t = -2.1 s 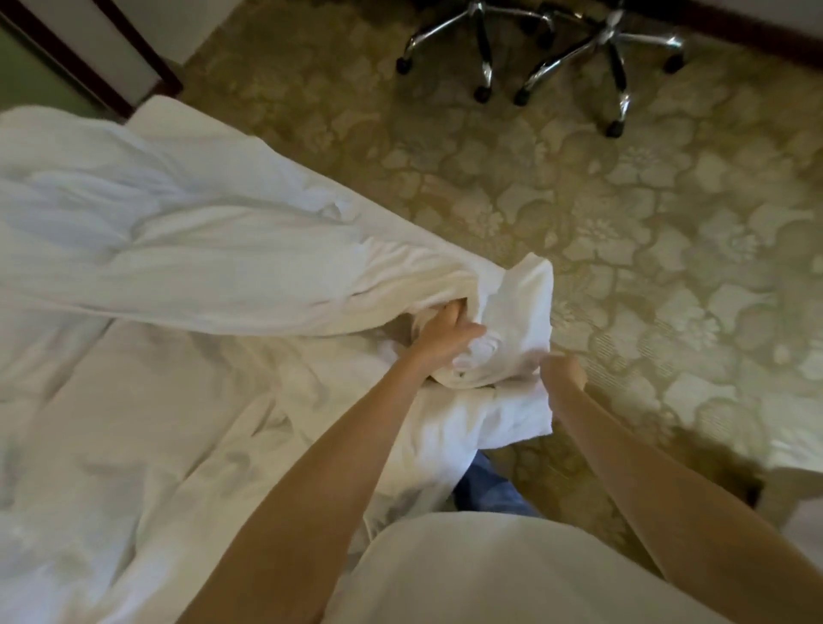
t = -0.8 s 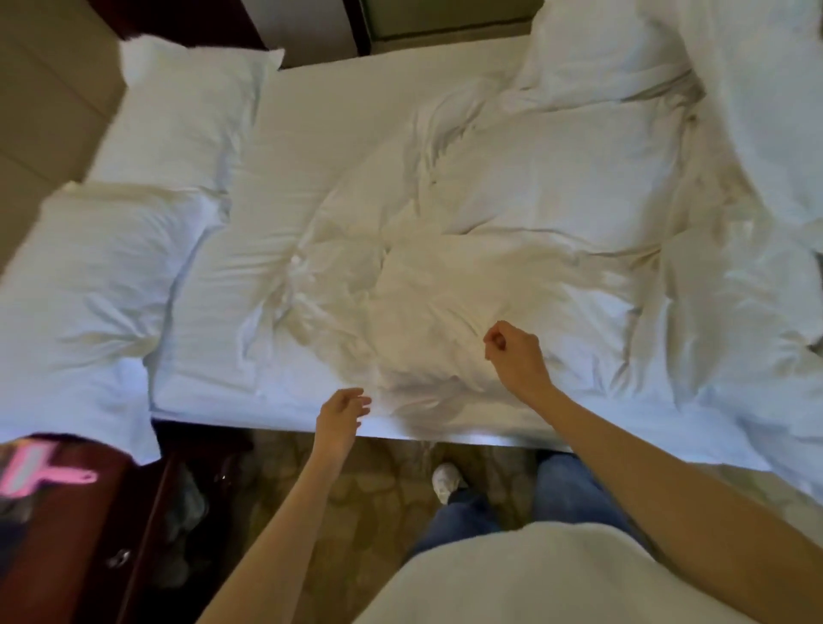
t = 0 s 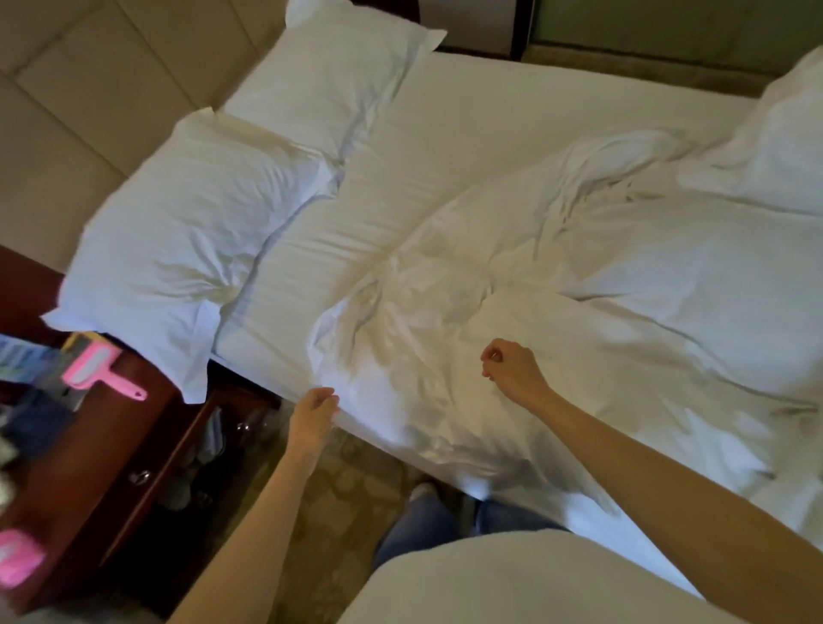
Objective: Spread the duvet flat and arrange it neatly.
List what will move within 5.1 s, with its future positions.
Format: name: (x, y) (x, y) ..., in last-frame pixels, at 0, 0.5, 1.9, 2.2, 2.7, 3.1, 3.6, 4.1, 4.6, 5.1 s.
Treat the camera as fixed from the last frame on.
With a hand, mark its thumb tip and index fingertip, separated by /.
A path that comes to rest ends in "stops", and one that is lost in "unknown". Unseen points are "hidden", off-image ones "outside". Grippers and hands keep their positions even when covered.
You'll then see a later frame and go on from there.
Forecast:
white duvet: (630, 315) (588, 318) (211, 227) (526, 322) (526, 322) (526, 322) (526, 322) (543, 291) (586, 308) (778, 438)
left hand: (335, 400)/(335, 394) (334, 361)/(304, 330) (35, 229)/(40, 221) (54, 231)/(55, 217) (192, 241)/(207, 241) (331, 324)/(339, 329) (494, 401)/(501, 395) (708, 424)/(656, 392) outside outside
right hand: (490, 364)/(484, 364) (428, 401)/(455, 365) (106, 199)/(96, 207) (151, 249)/(154, 256) (276, 287)/(282, 296) (415, 396)/(407, 396) (592, 517)/(608, 511) (701, 557)/(774, 567) outside outside

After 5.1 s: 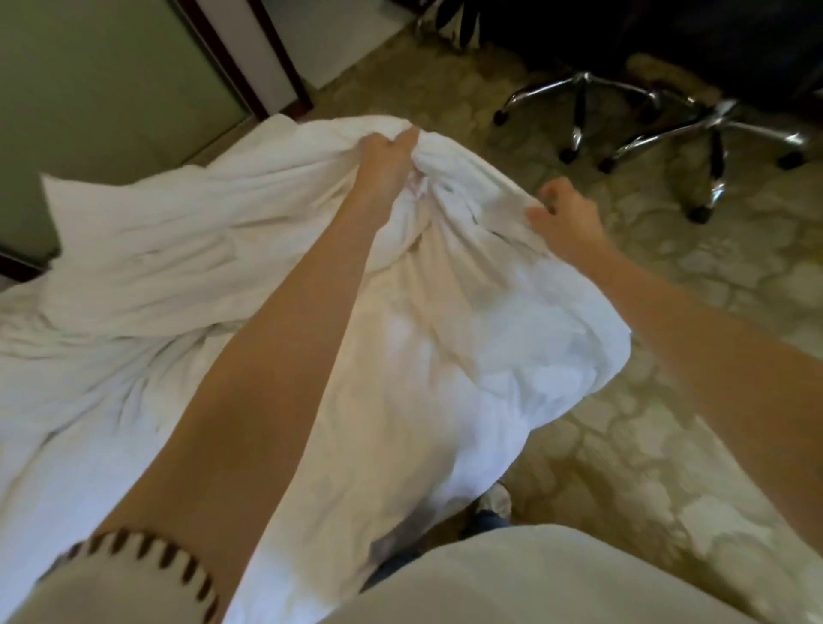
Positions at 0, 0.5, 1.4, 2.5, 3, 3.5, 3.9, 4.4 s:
white duvet: (347, 360) (255, 398) (255, 398) (255, 398) (255, 398) (255, 398) (255, 398) outside
left hand: (414, 126)/(402, 140) (379, 298)/(387, 297) (134, 496)/(147, 488) outside outside outside outside outside
right hand: (533, 206)/(544, 195) (519, 329)/(516, 335) (236, 432)/(244, 432) (79, 590)/(89, 590) outside outside outside outside

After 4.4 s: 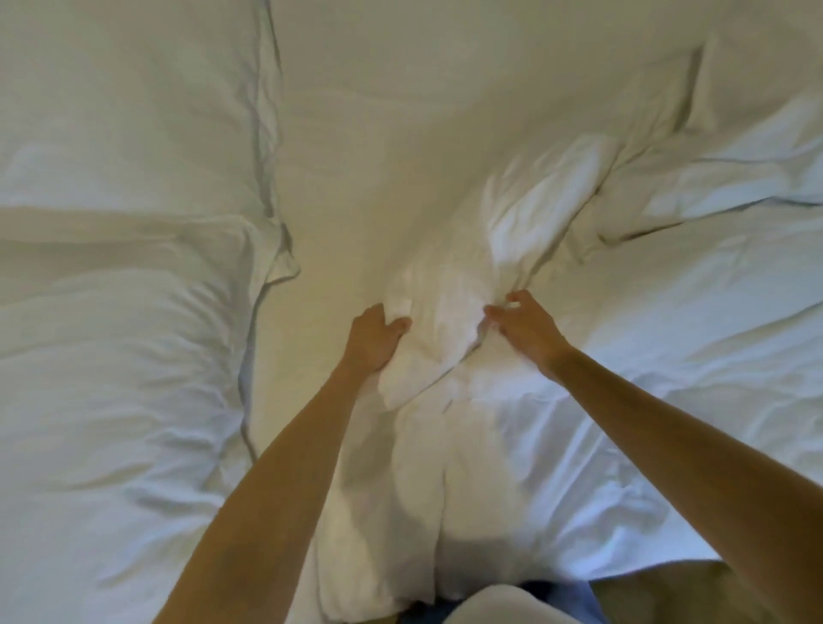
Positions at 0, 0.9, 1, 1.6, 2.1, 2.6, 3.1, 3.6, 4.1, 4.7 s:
white duvet: (643, 322) (556, 316) (556, 316) (500, 355) (652, 268) stops
left hand: (407, 318)/(396, 317) (162, 339)/(149, 319) (176, 370)/(160, 350) (199, 604)/(199, 600) (226, 558)/(213, 528) (492, 434)/(495, 417) outside outside outside outside
right hand: (480, 306)/(502, 297) (348, 312)/(350, 298) (363, 319)/(367, 307) (355, 421)/(353, 413) (373, 451)/(371, 440) (640, 432)/(630, 428) outside outside outside outside

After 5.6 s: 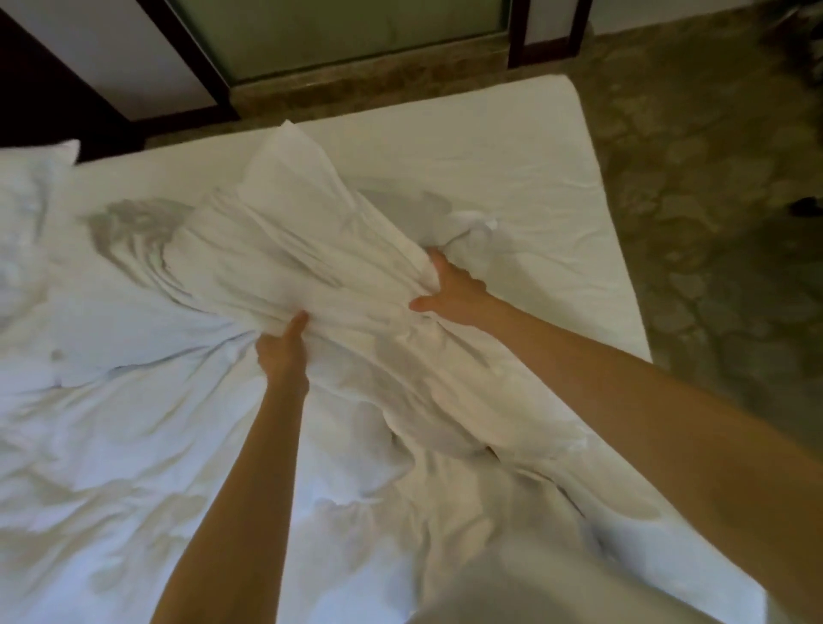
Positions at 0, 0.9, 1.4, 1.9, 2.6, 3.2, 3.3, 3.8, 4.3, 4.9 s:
white duvet: (334, 399) (375, 363) (379, 371) (368, 406) (357, 323) (312, 413) (273, 416) (301, 434) (304, 427) (300, 320)
left hand: (309, 312)/(283, 331) (573, 301)/(558, 280) (377, 234)/(370, 247) (385, 314)/(365, 316) (306, 204)/(282, 159) (273, 397)/(286, 424) (269, 442)/(283, 461) (231, 442)/(229, 409) (185, 402)/(179, 388) outside

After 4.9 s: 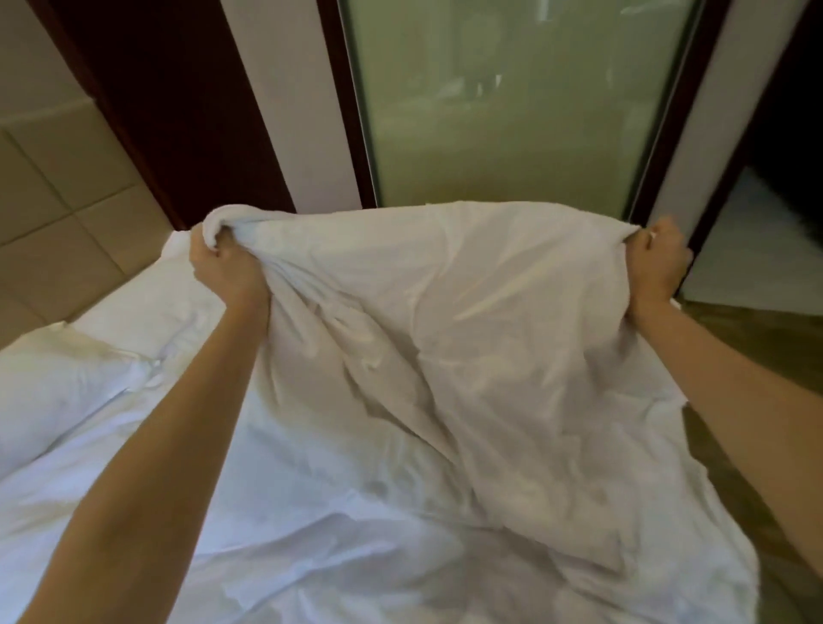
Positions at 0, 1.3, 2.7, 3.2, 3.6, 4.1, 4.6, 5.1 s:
white duvet: (399, 425) (382, 525) (600, 277) (364, 469) stops
left hand: (215, 233)/(228, 229) (463, 537)/(471, 536) (629, 85)/(649, 75) (597, 192)/(612, 190) (590, 190)/(607, 190) (501, 318)/(527, 313) (247, 520)/(272, 505) outside
right hand: (649, 237)/(643, 240) (517, 463)/(546, 422) (719, 140)/(709, 129) (708, 251)/(708, 254) (709, 251)/(704, 260) (634, 328)/(626, 345) (408, 483)/(404, 493) (180, 512)/(178, 521)

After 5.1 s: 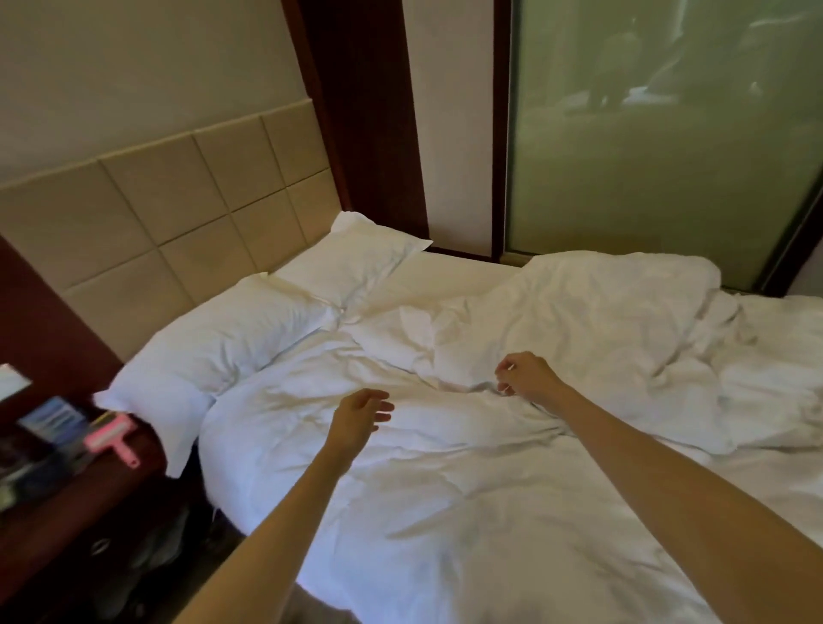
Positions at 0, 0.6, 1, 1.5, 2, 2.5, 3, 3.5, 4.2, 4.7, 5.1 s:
white duvet: (514, 431) (514, 431) (514, 431) (514, 431) (514, 431) (491, 475) (431, 389) (464, 420) (504, 431) stops
left hand: (377, 402)/(390, 399) (303, 371)/(315, 368) (268, 338)/(278, 338) (276, 308)/(283, 310) (333, 309)/(334, 308) (345, 345)/(329, 349) (291, 269)/(288, 272) (292, 301)/(294, 295) (285, 300)/(294, 302) (244, 380)/(253, 379) (205, 409)/(204, 400)
right hand: (503, 375)/(498, 382) (407, 345)/(405, 352) (356, 322)/(354, 328) (348, 309)/(345, 312) (412, 315)/(425, 314) (399, 360)/(407, 358) (362, 248)/(364, 253) (348, 316)/(362, 308) (335, 321)/(339, 325) (303, 394)/(305, 399) (279, 416)/(285, 419)

